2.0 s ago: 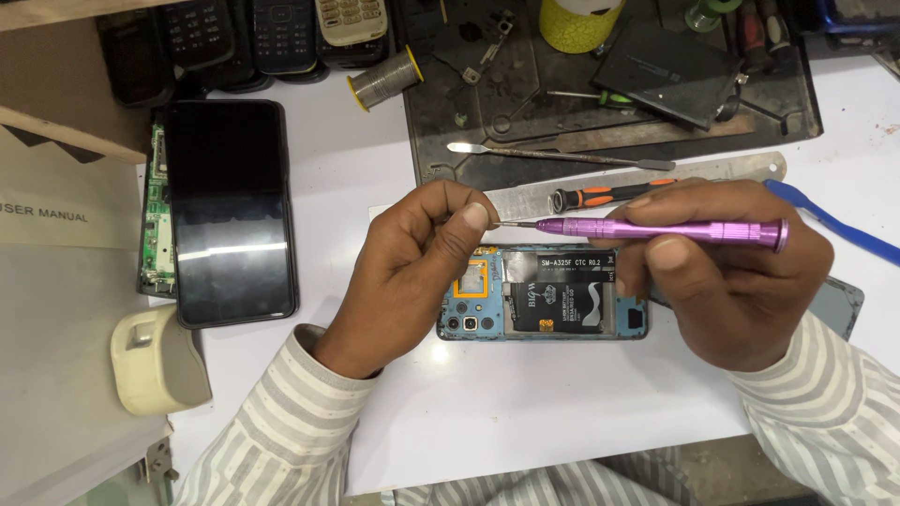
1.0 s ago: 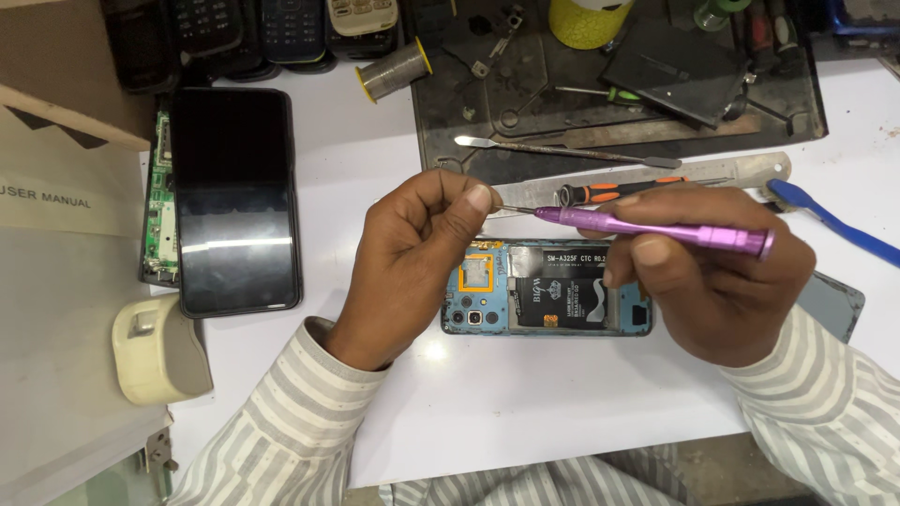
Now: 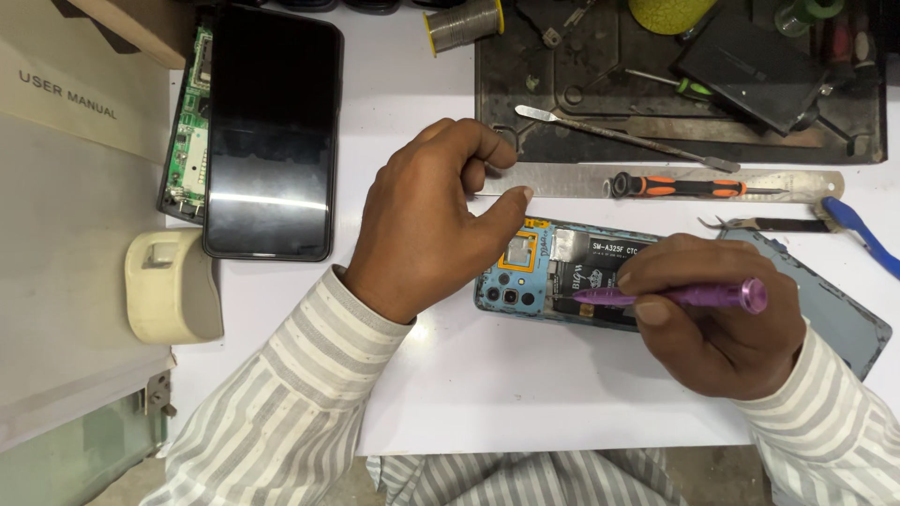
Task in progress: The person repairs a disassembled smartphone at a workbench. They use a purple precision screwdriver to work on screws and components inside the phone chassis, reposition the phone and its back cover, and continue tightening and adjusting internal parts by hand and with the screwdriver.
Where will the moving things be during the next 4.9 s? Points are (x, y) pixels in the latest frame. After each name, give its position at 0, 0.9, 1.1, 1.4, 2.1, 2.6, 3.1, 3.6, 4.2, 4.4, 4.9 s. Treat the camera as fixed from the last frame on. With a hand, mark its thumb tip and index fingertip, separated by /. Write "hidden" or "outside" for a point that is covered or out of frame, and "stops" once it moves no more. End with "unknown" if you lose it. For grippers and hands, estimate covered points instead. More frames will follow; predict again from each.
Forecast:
purple precision screwdriver: (661, 295) (662, 284) (687, 274) (712, 257) (711, 258) (701, 258) (695, 271) (660, 292) (646, 300) (641, 301) (627, 293)
left hand: (520, 198)/(500, 168) (523, 208)/(508, 177) (521, 237)/(529, 212) (537, 293)/(545, 262) (545, 279)/(539, 270) (537, 272)/(538, 264) (504, 252)/(530, 230) (498, 244)/(515, 223) (551, 307)/(574, 286) (580, 324)/(592, 296) (549, 296)/(579, 265)
right hand: (645, 299)/(648, 273) (651, 286)/(652, 263) (681, 272)/(676, 249) (718, 265)/(703, 236) (713, 263)/(700, 235) (697, 260)/(686, 235) (684, 268)/(679, 246) (636, 290)/(640, 268) (604, 306)/(623, 280) (589, 306)/(618, 293) (640, 321)/(619, 290)

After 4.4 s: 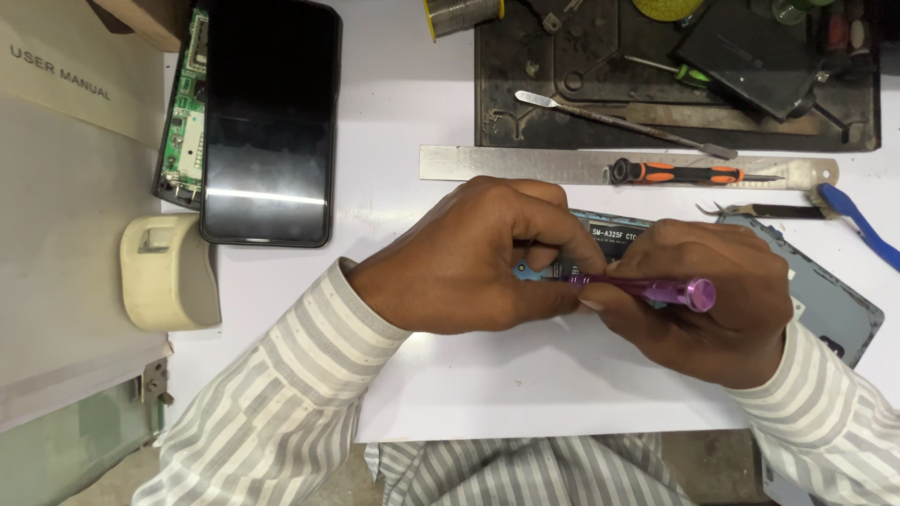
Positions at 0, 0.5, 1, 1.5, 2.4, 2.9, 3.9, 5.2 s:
opened blue smartphone chassis: (578, 259) (578, 259) (580, 254) (545, 250) (542, 249) (533, 248) (539, 252) (537, 255)
left hand: (579, 310)/(591, 282) (548, 283)/(578, 252) (498, 241)/(515, 184) (498, 242)/(512, 184) (503, 187)/(491, 183) (499, 195)/(490, 191) stops
right hand: (588, 293)/(617, 279) (639, 307)/(618, 276) (605, 289)/(671, 274) (654, 270)/(638, 247) (665, 284)/(634, 234) (677, 280)/(631, 237) (669, 286)/(652, 254) (670, 304)/(652, 284)

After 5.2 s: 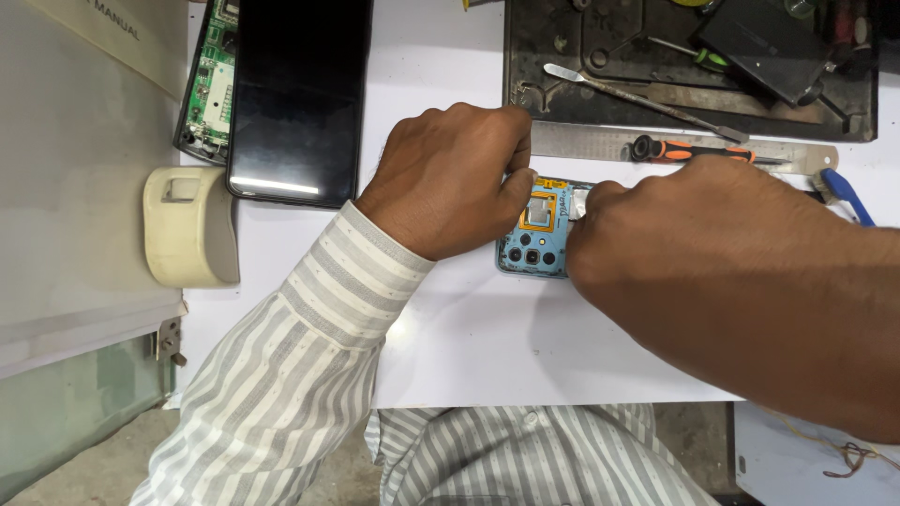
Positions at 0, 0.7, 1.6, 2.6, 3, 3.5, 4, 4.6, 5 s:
purple precision screwdriver: hidden hidden (609, 232) (622, 107) (666, 110) (735, 137) (734, 136) (739, 142) (743, 130)
opened blue smartphone chassis: (554, 231) (554, 231) (597, 234) stops
left hand: (511, 177)/(504, 171) (511, 178)/(498, 177) (504, 184)/(495, 181) (486, 132)/(481, 124) (503, 123)/(499, 108) (543, 118)/(565, 120) (542, 114)/(552, 128) (549, 118)/(555, 133) (553, 132)/(552, 146)
right hand: (682, 280)/(666, 260) (678, 285)/(666, 262) (662, 259)/(643, 230) (598, 119)/(597, 89) (643, 112)/(635, 83) (710, 137)/(698, 109) (711, 138)/(702, 112) (716, 145)/(704, 120) (728, 125)/(699, 117)

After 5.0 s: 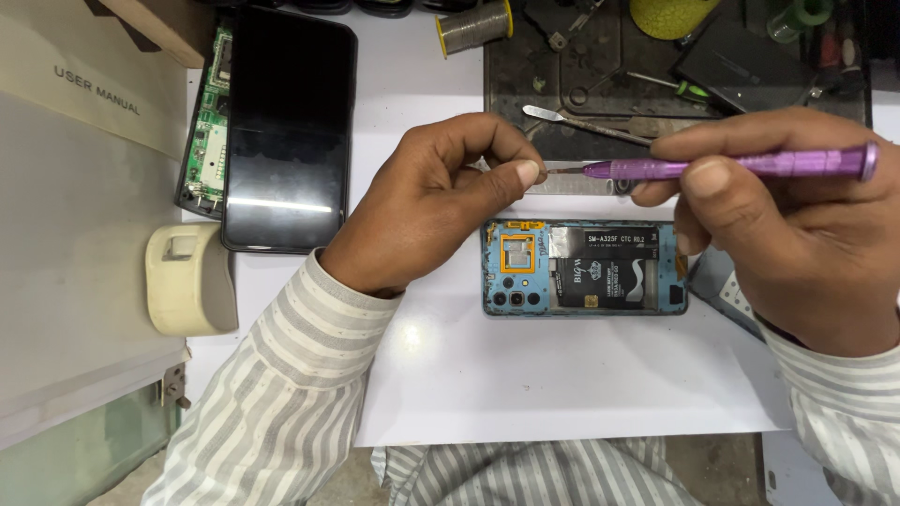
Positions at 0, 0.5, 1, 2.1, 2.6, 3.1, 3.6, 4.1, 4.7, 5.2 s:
purple precision screwdriver: (720, 167) (745, 166) (817, 256) (773, 306) (752, 298) (714, 255) (718, 233) (702, 236) (649, 249) hidden
opened blue smartphone chassis: (584, 267) (584, 267) (584, 267) (582, 264) (581, 264) (557, 245) (535, 246) (582, 248) stops
left hand: (534, 171)/(536, 183) (526, 174)/(544, 174) (559, 296)/(578, 175) (537, 328)/(575, 195) (536, 323)/(570, 199) (562, 305)/(578, 203) (655, 266)/(660, 236) (616, 279)/(630, 197) (579, 295)/(602, 199) (574, 296)/(597, 200)
right hand: (703, 164)/(677, 153) (726, 159)/(696, 155) (808, 241)/(791, 236) (733, 299)/(742, 283) (704, 299)/(727, 287) (645, 243)/(708, 269) (670, 256)/(704, 216) (686, 253)/(722, 234) (693, 258)/(684, 218) (688, 267)/(719, 247)

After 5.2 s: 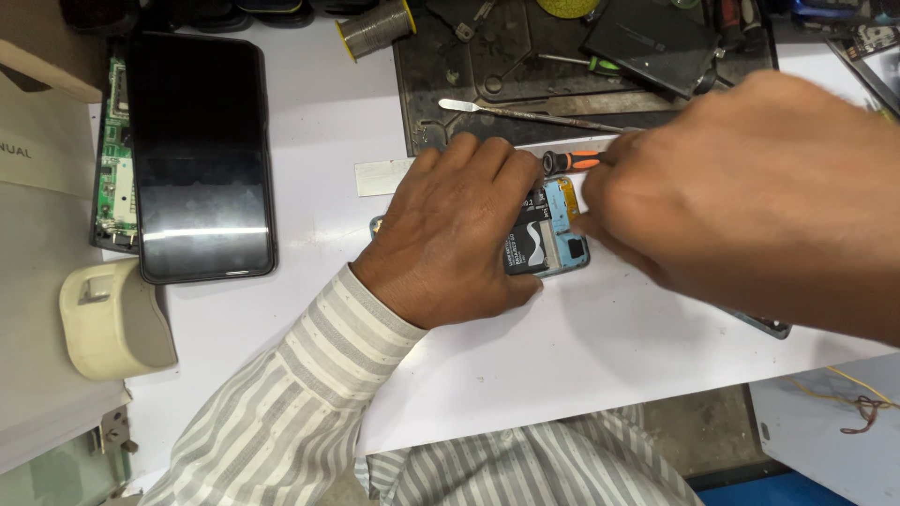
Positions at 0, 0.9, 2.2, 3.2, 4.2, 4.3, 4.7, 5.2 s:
purple precision screwdriver: hidden hidden hidden hidden (662, 174) (662, 175) (660, 150) (667, 169)
opened blue smartphone chassis: (520, 235) (522, 239) (521, 240) (522, 238) (485, 244) stops
left hand: (524, 282)/(530, 184) (525, 284)/(524, 201) (527, 284)/(521, 210) (527, 284)/(521, 205) (389, 129)/(386, 106) (410, 130)/(405, 111) (416, 146)/(420, 142) (486, 139)/(493, 154)
right hand: (624, 239)/(652, 215) (660, 230)/(622, 181) (665, 244)/(662, 217) (674, 239)/(624, 192) (659, 192)/(633, 166) (653, 195)/(631, 165) (650, 150)/(640, 137) (672, 170)/(649, 153)

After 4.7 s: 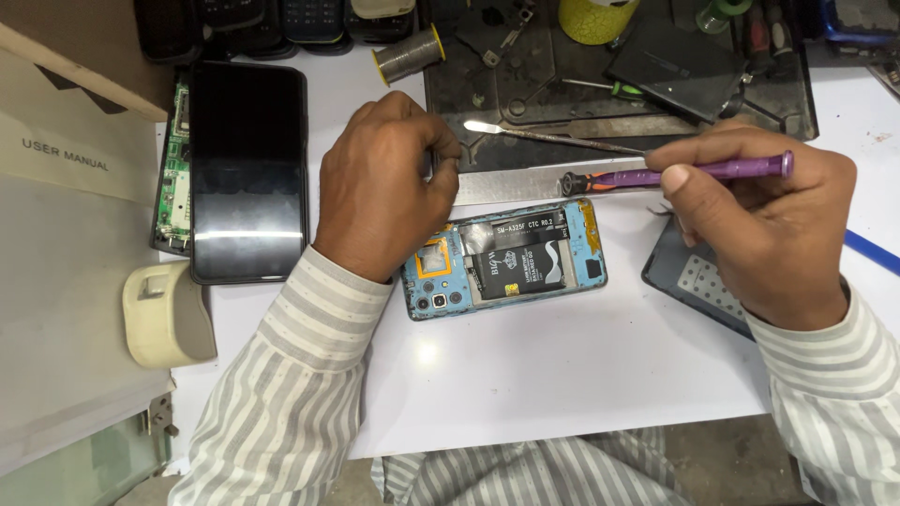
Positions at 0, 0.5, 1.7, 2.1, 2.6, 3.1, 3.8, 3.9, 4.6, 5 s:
purple precision screwdriver: (682, 174) (688, 193) (700, 206) (746, 197) (741, 255) (707, 273) (695, 272) (687, 264) (690, 271) (642, 274)
opened blue smartphone chassis: (505, 259) (505, 259) (505, 259) (505, 259) (524, 255) (529, 255) (530, 256) (530, 255) (489, 258) (503, 252)
left hand: (442, 164)/(446, 160) (508, 160)/(515, 174) (524, 173)/(538, 196) (519, 172)/(541, 185) (557, 296)/(536, 176) (547, 310)/(540, 190) (547, 308)/(542, 191) (546, 307)/(544, 192) (648, 303)/(651, 272) (545, 261)/(584, 196)
right hand: (672, 174)/(662, 161) (692, 195)/(670, 177) (697, 212)/(680, 182) (754, 198)/(727, 180) (723, 242)/(715, 246) (680, 262)/(677, 271) (665, 263)/(660, 266) (657, 260)/(658, 260) (681, 318)/(682, 256) (665, 284)/(686, 254)

